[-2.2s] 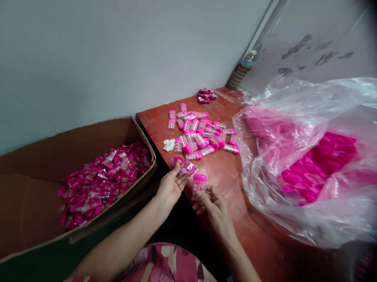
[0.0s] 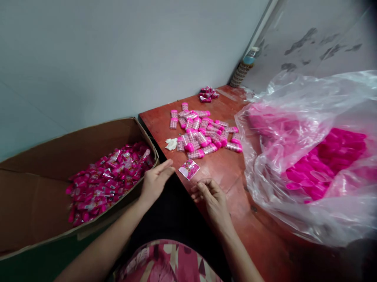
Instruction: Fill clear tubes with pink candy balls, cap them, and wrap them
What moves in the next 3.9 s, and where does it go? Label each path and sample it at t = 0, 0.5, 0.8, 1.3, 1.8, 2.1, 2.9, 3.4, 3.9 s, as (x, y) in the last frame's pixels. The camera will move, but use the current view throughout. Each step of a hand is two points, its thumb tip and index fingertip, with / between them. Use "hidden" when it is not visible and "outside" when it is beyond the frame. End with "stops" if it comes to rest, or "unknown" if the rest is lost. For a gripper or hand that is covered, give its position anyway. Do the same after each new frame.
pink-capped candy tube: (234, 147) (234, 147) (234, 147) (229, 156) (226, 163) (211, 176) (199, 181) stops
pink printed wrapper sleeve: (190, 169) (192, 169) (197, 167) (190, 167) (186, 164) (185, 164) (193, 163) (198, 164) (195, 166)
left hand: (172, 166)/(173, 159) (190, 170)/(194, 164) (196, 174)/(195, 167) (193, 172)/(192, 177) (183, 163)/(183, 163) (182, 162)/(181, 164) (196, 163)/(195, 169) (204, 173)/(202, 178) (202, 174)/(203, 178)
right hand: (199, 183)/(198, 185) (202, 175)/(203, 172) (201, 171)/(204, 165) (224, 148)/(223, 143) (225, 161)/(230, 165) (211, 178)/(211, 179) (198, 185)/(199, 185) (200, 187)/(201, 187) (203, 190)/(206, 185)

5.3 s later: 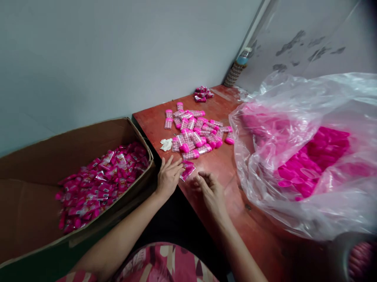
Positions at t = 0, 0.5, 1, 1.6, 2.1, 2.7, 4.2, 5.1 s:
pink-capped candy tube: (191, 155) (191, 155) (189, 154) (198, 158) (203, 163) (208, 169) (192, 179) (175, 173)
pink printed wrapper sleeve: (187, 170) (190, 168) (176, 170) (181, 166) (175, 171) (174, 164) (186, 163) (171, 167)
left hand: (184, 172)/(187, 165) (185, 171)/(188, 176) (175, 170)/(176, 171) (175, 167)/(178, 171) (173, 171)/(170, 175) (172, 164)/(172, 166) (193, 171)/(191, 179) (173, 173)/(179, 175)
right hand: (198, 177)/(198, 174) (195, 170)/(200, 165) (186, 158)/(187, 152) (189, 168)/(193, 163) (198, 162)/(193, 160) (203, 170)/(205, 175) (187, 186)/(188, 188) (193, 182)/(196, 181)

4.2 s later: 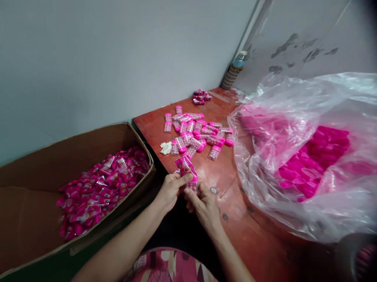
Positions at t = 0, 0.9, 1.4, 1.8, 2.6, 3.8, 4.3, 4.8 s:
pink-capped candy tube: (193, 183) (175, 177) hidden hidden hidden hidden hidden hidden
pink printed wrapper sleeve: (186, 166) (171, 171) hidden hidden hidden hidden hidden hidden
pink-capped candy tube: (215, 152) (215, 152) (215, 152) (215, 152) (213, 157) (199, 187) (192, 181) hidden
pink printed wrapper sleeve: hidden (188, 174) (189, 174) (193, 173) (182, 174) (196, 172) (190, 175) hidden
left hand: (193, 174)/(192, 183) (174, 177)/(179, 179) (190, 183)/(193, 177) (192, 181)/(192, 174) (181, 170)/(181, 174) (201, 182)/(200, 188) (195, 183)/(195, 190) (189, 183)/(188, 171)
right hand: (187, 190)/(189, 192) (193, 186)/(196, 184) (204, 184)/(205, 187) (199, 178)/(202, 173) (211, 161)/(213, 168) (195, 192)/(195, 201) (196, 191)/(196, 189) (206, 187)/(204, 190)

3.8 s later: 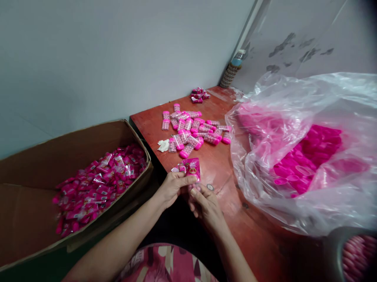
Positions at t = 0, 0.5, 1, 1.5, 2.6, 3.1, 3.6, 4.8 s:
pink-capped candy tube: (195, 183) (188, 177) hidden hidden hidden hidden hidden hidden
pink-capped candy tube: (213, 139) (213, 139) (213, 139) (213, 139) (209, 160) (205, 175) (197, 187) (192, 184)
left hand: (197, 178)/(196, 184) (191, 179)/(191, 187) (186, 180)/(185, 168) (188, 178)/(189, 167) (175, 168)/(175, 171) (177, 167)/(177, 169) (186, 170)/(186, 172) (191, 175)/(191, 181)
right hand: (191, 188)/(192, 197) (192, 187)/(192, 186) (202, 183)/(200, 186) (195, 172)/(198, 166) (211, 162)/(209, 159) (202, 178)/(206, 182) (194, 190)/(194, 192) (196, 192)/(195, 191)

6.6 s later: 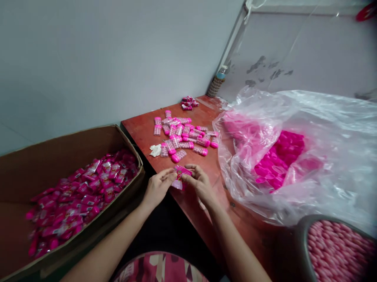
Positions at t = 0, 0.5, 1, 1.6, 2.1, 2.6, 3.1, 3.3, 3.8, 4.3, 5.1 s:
pink-capped candy tube: (200, 150) (200, 158) (200, 166) (181, 187) (183, 185) (182, 182) (178, 183) (179, 179) (178, 185) (178, 186) hidden
pink printed wrapper sleeve: (183, 172) (177, 177) (173, 171) (173, 171) (178, 170) (180, 172) (176, 170) (177, 171) (176, 176) (176, 182) hidden
left hand: (178, 179)/(179, 174) (178, 175)/(177, 179) (170, 169)/(169, 170) (173, 170)/(173, 171) (182, 174)/(182, 178) (185, 179)/(185, 185) (180, 177)/(180, 181) (181, 179)/(182, 183) (181, 183)/(182, 189) (185, 189)/(186, 198) (157, 153)/(159, 151)
right hand: (184, 174)/(186, 167) (193, 154)/(193, 146) (198, 165)/(206, 163) (179, 191)/(181, 187) (181, 191)/(180, 190) (181, 190)/(182, 190) (181, 192)/(182, 188) (182, 192)/(184, 189) (182, 195)/(182, 194) (185, 193)/(187, 195) (180, 187)/(181, 193)

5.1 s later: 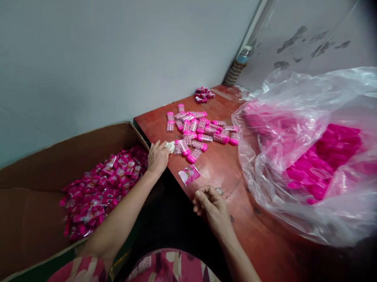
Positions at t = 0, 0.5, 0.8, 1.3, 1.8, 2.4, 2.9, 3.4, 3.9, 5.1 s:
pink-capped candy tube: (194, 156) (194, 156) (194, 156) (193, 157) (206, 165) (199, 188) (202, 189) (197, 185) (193, 184) hidden
pink printed wrapper sleeve: (190, 175) (191, 174) (200, 173) (189, 182) (178, 169) (192, 170) (197, 172) (189, 170) (188, 172) hidden
left hand: (171, 151)/(173, 149) (189, 175)/(194, 171) (192, 180)/(197, 172) (191, 183)/(191, 188) (178, 168)/(179, 169) (195, 170)/(193, 176) (204, 181)/(203, 190) (197, 179)/(197, 184) (200, 186)/(199, 194) (173, 172)/(173, 162)
right hand: (198, 190)/(198, 196) (202, 186)/(203, 192) (203, 177)/(205, 173) (200, 164)/(195, 159) (205, 168)/(203, 170) (200, 190)/(197, 192) (203, 191)/(200, 196) (203, 193)/(204, 187) (200, 195)/(202, 192) (207, 189)/(207, 186)

